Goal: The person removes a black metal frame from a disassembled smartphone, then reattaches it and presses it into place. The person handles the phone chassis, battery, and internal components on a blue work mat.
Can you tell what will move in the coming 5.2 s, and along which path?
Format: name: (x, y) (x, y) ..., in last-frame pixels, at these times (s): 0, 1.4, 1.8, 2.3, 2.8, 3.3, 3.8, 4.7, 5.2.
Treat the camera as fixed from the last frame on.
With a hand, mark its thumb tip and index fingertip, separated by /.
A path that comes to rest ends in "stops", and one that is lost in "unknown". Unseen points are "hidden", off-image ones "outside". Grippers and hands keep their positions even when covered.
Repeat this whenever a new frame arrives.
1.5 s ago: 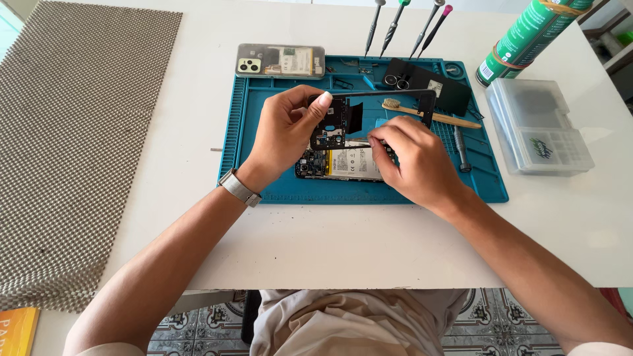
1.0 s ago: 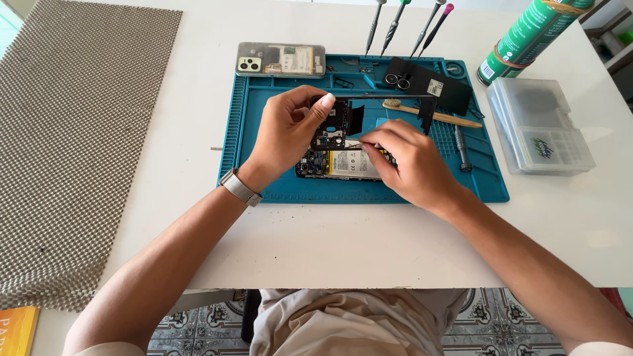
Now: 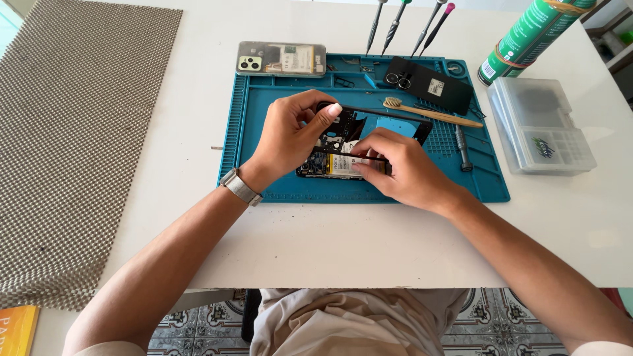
black phone frame: (369, 134) (366, 135) (366, 136) (370, 132) (369, 118) (368, 114) (379, 94) stops
left hand: (339, 109)/(336, 111) (337, 106)/(335, 112) (339, 108)/(336, 114) (337, 106)/(335, 111) (324, 95)/(326, 100) (318, 87)/(329, 90) (298, 92)/(370, 121) (300, 92)/(363, 122) (302, 90)/(360, 124)
right hand: (355, 169)/(358, 157) (353, 168)/(356, 157) (354, 168)/(357, 160) (356, 164)/(358, 149) (367, 156)/(376, 111) (376, 149)/(385, 119) (378, 136)/(412, 91) stops

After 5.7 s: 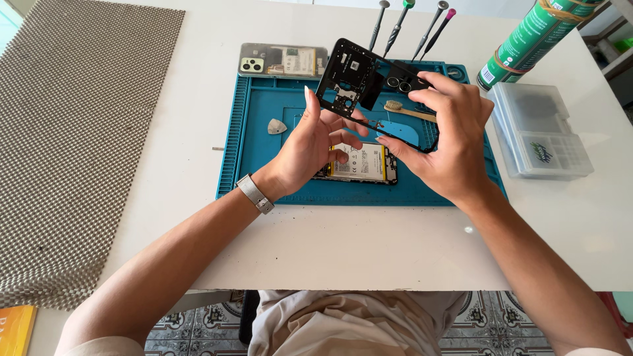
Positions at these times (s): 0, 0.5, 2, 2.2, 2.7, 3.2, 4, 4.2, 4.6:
black phone frame: (382, 96) (381, 98) (322, 76) (334, 86) (346, 102) (350, 106) (371, 130) (374, 150) (380, 168)
small button flex cable: hidden hidden (362, 160) (358, 162) (373, 167) (374, 167) (379, 150) (377, 149) (364, 157)
left hand: (308, 91)/(364, 125) (311, 90)/(364, 126) (285, 62)/(289, 67) (299, 72)/(301, 77) (316, 87)/(315, 89) (321, 96)/(318, 94) (326, 109)/(326, 109) (333, 125)/(333, 122) (337, 152)/(340, 144)
right hand: (379, 140)/(414, 97) (379, 141)/(413, 96) (372, 171)/(374, 158) (365, 170)/(366, 165) (378, 159)/(379, 155) (383, 167)/(383, 161) (385, 151)/(391, 153) (383, 151)/(391, 151) (376, 158)/(384, 159)

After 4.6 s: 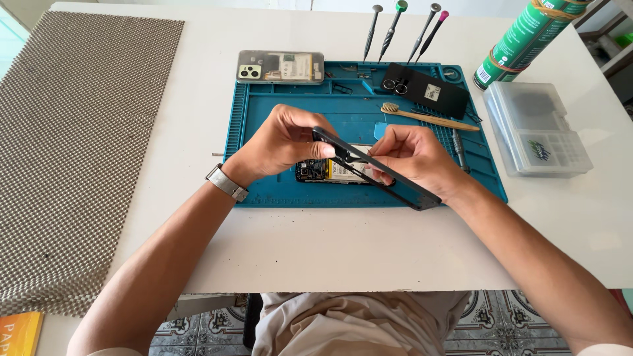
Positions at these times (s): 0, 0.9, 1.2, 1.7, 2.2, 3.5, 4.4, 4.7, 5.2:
small button flex cable: (360, 159) hidden hidden (376, 139) (369, 139) (364, 142) (356, 160) (357, 158) hidden
right hand: (371, 160)/(379, 160) (369, 164)/(364, 162) (370, 164)/(362, 160) (380, 139)/(375, 137) (380, 140)/(372, 145) (378, 141)/(373, 144) (365, 164)/(364, 168) (366, 163)/(365, 166) (371, 151)/(368, 154)

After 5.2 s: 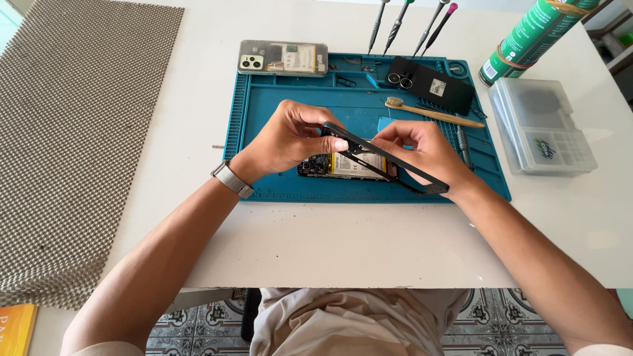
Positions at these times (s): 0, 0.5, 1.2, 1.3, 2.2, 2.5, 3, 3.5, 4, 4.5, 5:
right hand: (374, 147)/(371, 150) (381, 142)/(376, 130) (379, 147)/(373, 140) (379, 146)/(372, 137) (374, 155)/(373, 148) (374, 154)/(365, 143) (370, 162)/(364, 143) (369, 166)/(365, 160) (368, 169)/(364, 160) (367, 166)/(362, 152) (365, 168)/(360, 155)

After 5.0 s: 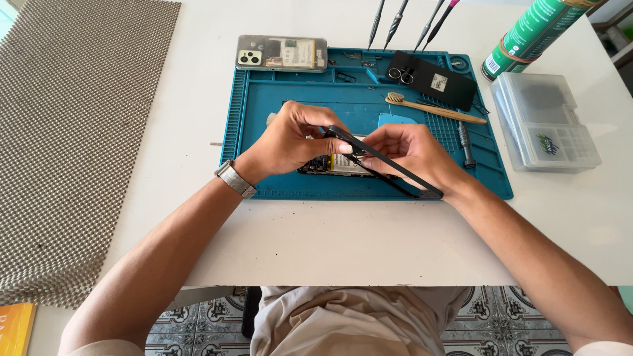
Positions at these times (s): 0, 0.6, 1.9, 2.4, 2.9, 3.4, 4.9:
small button flex cable: (359, 158) (361, 157) hidden (370, 132) (378, 132) hidden hidden
right hand: (365, 164)/(360, 151) (376, 158)/(368, 162) (378, 147)/(370, 146) (376, 150)/(371, 146) (373, 152)/(372, 149) (376, 156)/(370, 153) (381, 148)/(374, 147)

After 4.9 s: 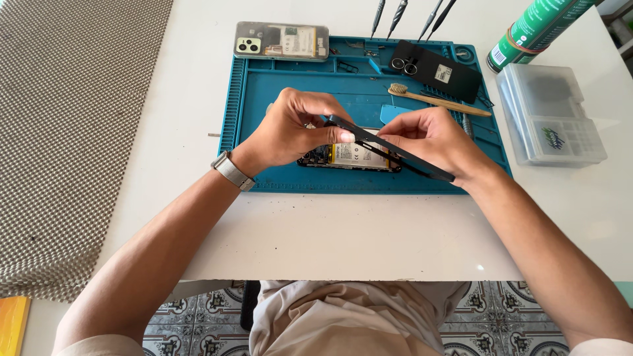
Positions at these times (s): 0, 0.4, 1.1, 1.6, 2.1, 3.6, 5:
left hand: (349, 138)/(353, 131) (350, 142)/(354, 132) (350, 141)/(355, 133) (350, 141)/(356, 133) (351, 143)/(355, 135) (352, 145)/(359, 138) (354, 149)/(358, 143)
right hand: (383, 140)/(377, 139) (376, 152)/(372, 148) (380, 150)/(375, 142) (381, 142)/(376, 139) (376, 146)/(375, 140) (378, 153)/(371, 144) (373, 157)/(371, 149)

